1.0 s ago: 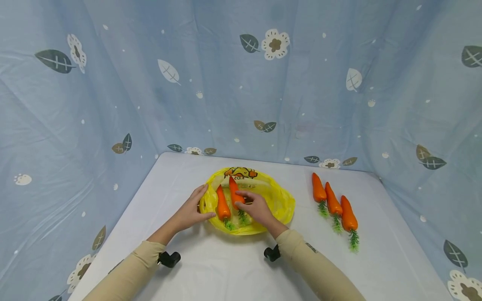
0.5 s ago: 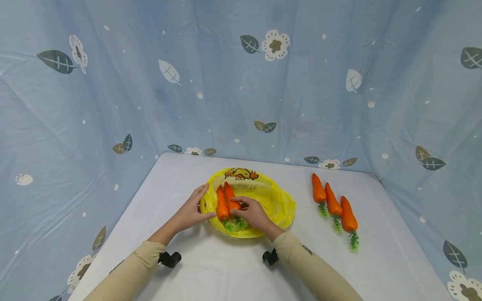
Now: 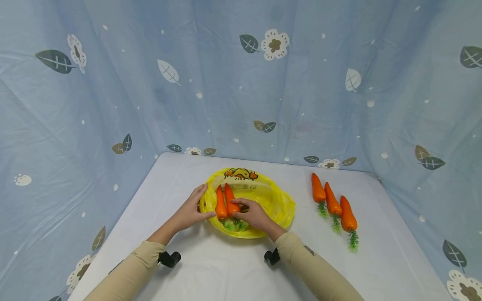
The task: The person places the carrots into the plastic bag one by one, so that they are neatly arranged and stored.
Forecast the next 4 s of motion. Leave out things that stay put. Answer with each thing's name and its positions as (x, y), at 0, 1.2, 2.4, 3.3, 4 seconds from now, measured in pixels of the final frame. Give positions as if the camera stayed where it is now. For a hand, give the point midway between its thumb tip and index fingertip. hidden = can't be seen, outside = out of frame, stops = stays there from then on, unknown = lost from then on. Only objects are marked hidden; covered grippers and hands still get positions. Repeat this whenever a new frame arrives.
right hand: (228, 209) (229, 210) (245, 202) (267, 197) (283, 195)

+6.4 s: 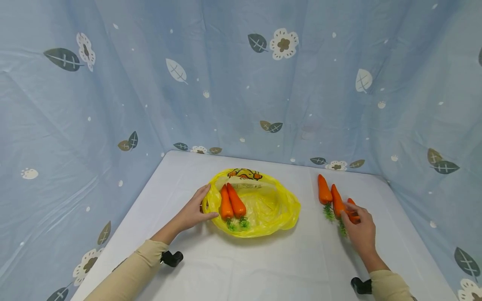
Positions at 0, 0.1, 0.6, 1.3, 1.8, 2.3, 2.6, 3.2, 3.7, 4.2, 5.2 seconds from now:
orange toy carrot: (354, 215) (354, 215) (354, 215) (354, 219) (355, 219) (354, 218) (354, 217) (353, 215) (350, 213) (346, 211) (334, 209)
right hand: (344, 210) (346, 210) (354, 213) (355, 219) (352, 222) (354, 221) (355, 220) (354, 217) (352, 214) (348, 212) (336, 213)

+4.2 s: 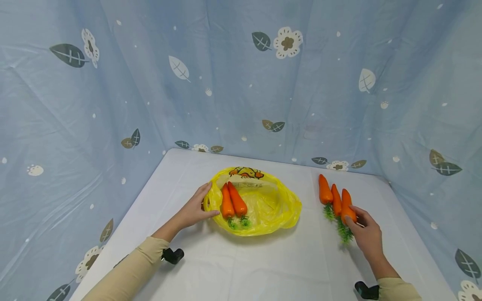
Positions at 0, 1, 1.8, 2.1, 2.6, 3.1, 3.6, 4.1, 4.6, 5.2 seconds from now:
orange toy carrot: (348, 211) (336, 209) (326, 209) (323, 208) (314, 208) (308, 207) (302, 206) (292, 207) (282, 206) (272, 204)
right hand: (349, 212) (337, 213) (328, 212) (324, 211) (316, 212) (310, 212) (305, 211) (295, 212) (283, 210) (272, 206)

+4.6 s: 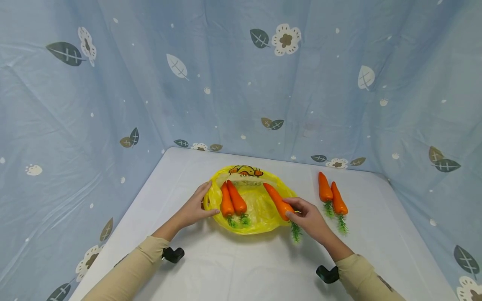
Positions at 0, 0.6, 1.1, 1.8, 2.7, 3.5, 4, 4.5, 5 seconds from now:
orange toy carrot: (281, 204) (271, 202) (262, 199) (255, 195) (247, 195) stops
right hand: (283, 208) (271, 205) (261, 200) (252, 195) (244, 199) (244, 204) (244, 204) (248, 202) (255, 200)

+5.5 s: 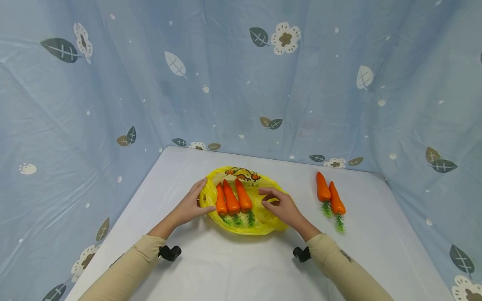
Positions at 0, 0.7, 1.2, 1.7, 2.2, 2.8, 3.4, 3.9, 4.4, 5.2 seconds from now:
right hand: (258, 198) (272, 194) (281, 192) (292, 191) (304, 192) (318, 192) (331, 193) (337, 198) (335, 204) (337, 212)

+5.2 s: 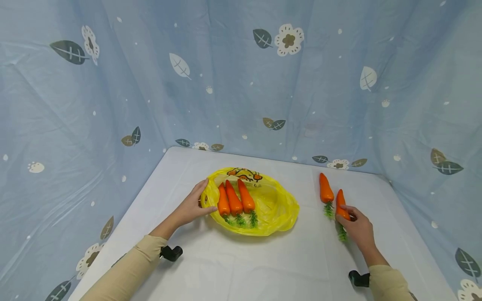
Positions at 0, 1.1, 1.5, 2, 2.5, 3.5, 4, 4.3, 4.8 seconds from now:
orange toy carrot: (342, 208) (340, 206) (340, 204) (338, 203) (336, 202) (324, 202) (321, 202) (317, 202) (312, 201)
right hand: (340, 213) (343, 211) (342, 210) (340, 210) (336, 207) (326, 206) (322, 207) (319, 207) (314, 208)

